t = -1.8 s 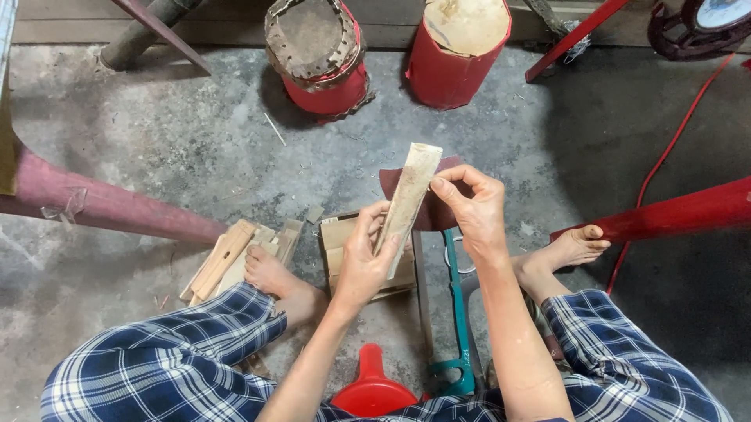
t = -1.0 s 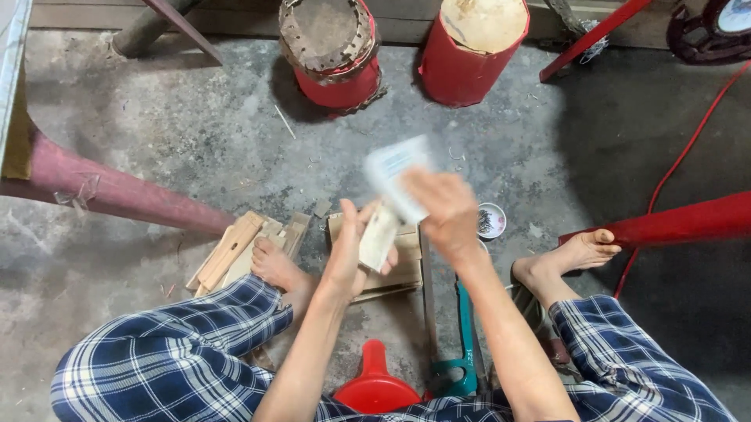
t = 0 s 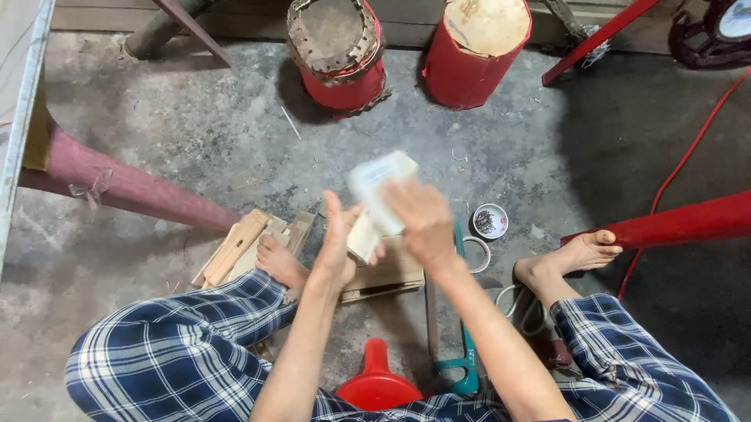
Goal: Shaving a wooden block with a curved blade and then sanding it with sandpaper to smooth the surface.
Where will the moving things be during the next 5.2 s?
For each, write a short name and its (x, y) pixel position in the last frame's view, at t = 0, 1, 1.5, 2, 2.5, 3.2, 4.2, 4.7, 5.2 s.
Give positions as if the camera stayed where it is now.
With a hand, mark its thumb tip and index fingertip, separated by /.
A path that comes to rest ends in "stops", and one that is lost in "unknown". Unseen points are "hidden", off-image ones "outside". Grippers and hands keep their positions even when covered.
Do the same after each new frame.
pale wooden slat: (378, 215) (376, 204) (395, 224) (371, 214) (366, 222) (370, 222) (363, 212) (380, 222) (369, 213)
sandpaper sheet with white backing: (383, 191) (371, 205) (419, 185) (378, 193) (387, 184) (390, 187) (372, 202) (411, 174) (380, 201)
left hand: (324, 193)/(387, 204) (336, 190)/(370, 194) (386, 213)/(403, 220) (371, 207)/(369, 204) (364, 217)/(376, 210) (359, 206)/(380, 219) (345, 202)/(371, 216) (364, 216)/(387, 220) (351, 201)/(379, 212)
right hand: (404, 209)/(380, 192) (364, 249)/(360, 208) (432, 209)/(412, 185) (400, 216)/(368, 195) (391, 210)/(379, 189) (396, 212)/(380, 191) (371, 225)/(359, 208) (419, 200)/(399, 178) (363, 246)/(366, 205)

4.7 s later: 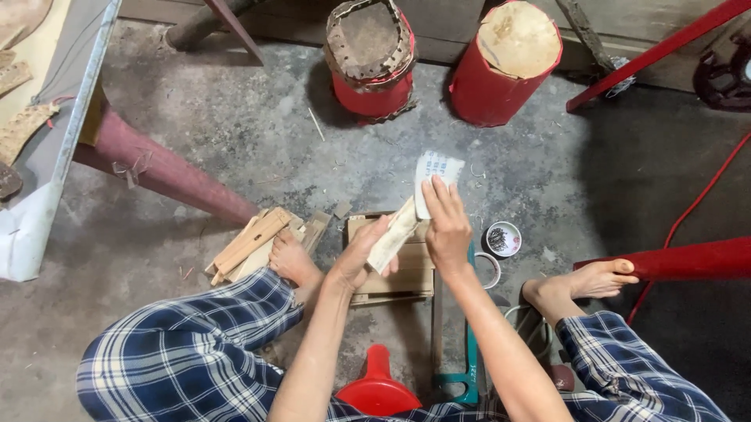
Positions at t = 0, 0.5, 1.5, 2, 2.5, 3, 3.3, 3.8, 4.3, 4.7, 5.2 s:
pale wooden slat: (401, 226) (392, 217) (407, 225) (383, 201) (362, 200) (395, 223) (384, 215) (395, 222) (394, 219) (399, 232) (409, 228)
sandpaper sheet with white backing: (437, 183) (403, 206) (463, 180) (480, 190) (377, 220) (408, 202) (392, 214) (413, 202) (400, 212) (421, 202) (469, 181)
left hand: (388, 218)/(408, 225) (377, 203)/(401, 217) (383, 212)/(409, 220) (377, 213)/(389, 201) (353, 199)/(365, 197) (391, 223)/(396, 211) (386, 220)/(384, 213) (393, 225)/(392, 208) (392, 226)/(396, 211) (395, 236)/(396, 209) (401, 240)/(407, 213)
right hand: (441, 209)/(424, 185) (383, 248)/(389, 209) (472, 207)/(462, 184) (484, 204)/(485, 189) (388, 239)/(373, 226) (429, 225)/(404, 205) (405, 243)/(386, 218) (430, 229)/(407, 206) (408, 238)/(392, 216) (434, 226)/(411, 200) (475, 216)/(467, 179)

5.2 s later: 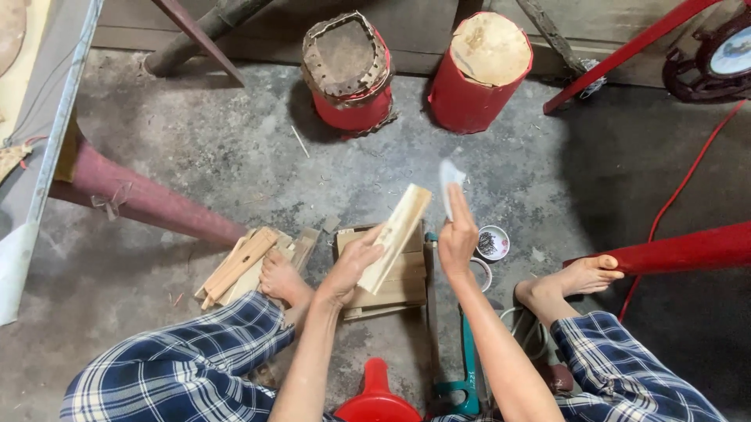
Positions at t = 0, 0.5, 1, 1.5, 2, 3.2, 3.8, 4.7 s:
pale wooden slat: (394, 238) (368, 224) (366, 220) (352, 214) (374, 218) (396, 238) (399, 241) (397, 234)
sandpaper sheet with white backing: (451, 188) (376, 233) (368, 233) (359, 242) (379, 227) (414, 207) (429, 197) (444, 192)
left hand: (387, 251)/(392, 224) (364, 245)/(364, 220) (361, 230)/(369, 221) (349, 219)/(357, 213) (370, 227)/(373, 218) (395, 244)/(393, 218) stops
right hand: (459, 222)/(448, 186) (379, 263)/(370, 236) (381, 272)/(363, 236) (374, 278)/(350, 247) (384, 256)/(369, 231) (420, 232)/(401, 209) (432, 223)/(415, 196) (449, 211)/(446, 204)

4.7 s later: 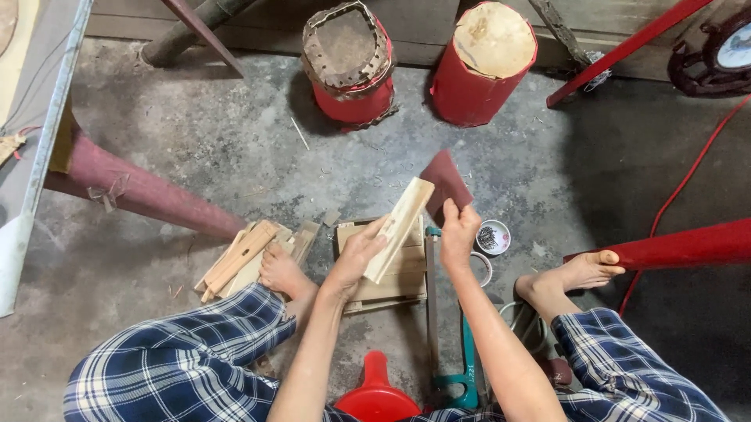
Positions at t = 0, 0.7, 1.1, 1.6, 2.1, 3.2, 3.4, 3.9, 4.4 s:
pale wooden slat: (398, 230) (393, 234) (398, 234) (386, 220) (405, 245) (389, 236) (404, 228) (388, 227) (399, 235)
sandpaper sheet with white backing: (446, 188) (431, 187) (445, 178) (460, 168) (438, 185) (413, 202) (458, 180) (402, 211) (428, 199)
left hand: (390, 239)/(395, 214) (389, 239)/(393, 213) (394, 238)/(397, 214) (378, 229)/(380, 210) (401, 241)/(422, 230) (381, 230)/(393, 245) (387, 233)/(399, 244) (379, 223)/(399, 243) (389, 230)/(410, 246)
right hand: (451, 207)/(448, 200) (432, 216)/(415, 189) (438, 210)/(425, 183) (469, 196)/(464, 173) (424, 205)/(435, 177) (428, 223)/(405, 201) (466, 203)/(456, 170) (410, 227)/(388, 210) (439, 222)/(416, 195)

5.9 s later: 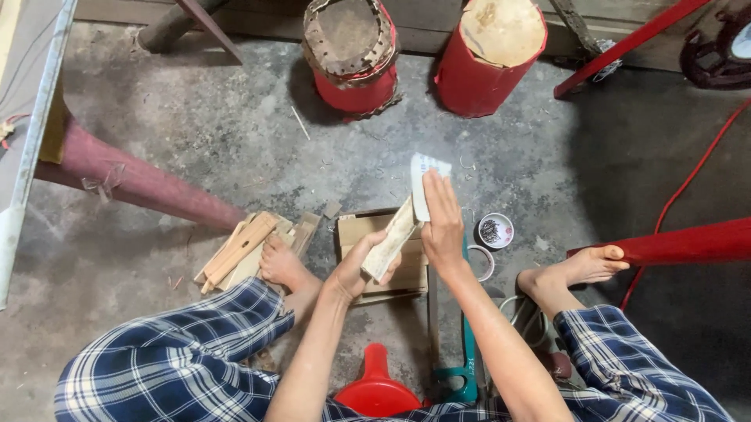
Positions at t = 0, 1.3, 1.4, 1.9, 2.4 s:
pale wooden slat: (397, 232) (389, 230) (393, 229) (387, 217) (368, 209)
sandpaper sheet with white backing: (428, 185) (421, 198) (425, 195) (389, 219) (359, 235)
left hand: (387, 231)/(408, 243) (380, 218)/(406, 231) (384, 217)/(409, 232) (372, 216)/(390, 220) (370, 214)/(380, 213)
right hand: (439, 209)/(423, 176) (426, 217)/(406, 192) (427, 216)/(408, 188) (389, 254)/(372, 226) (364, 255)/(339, 242)

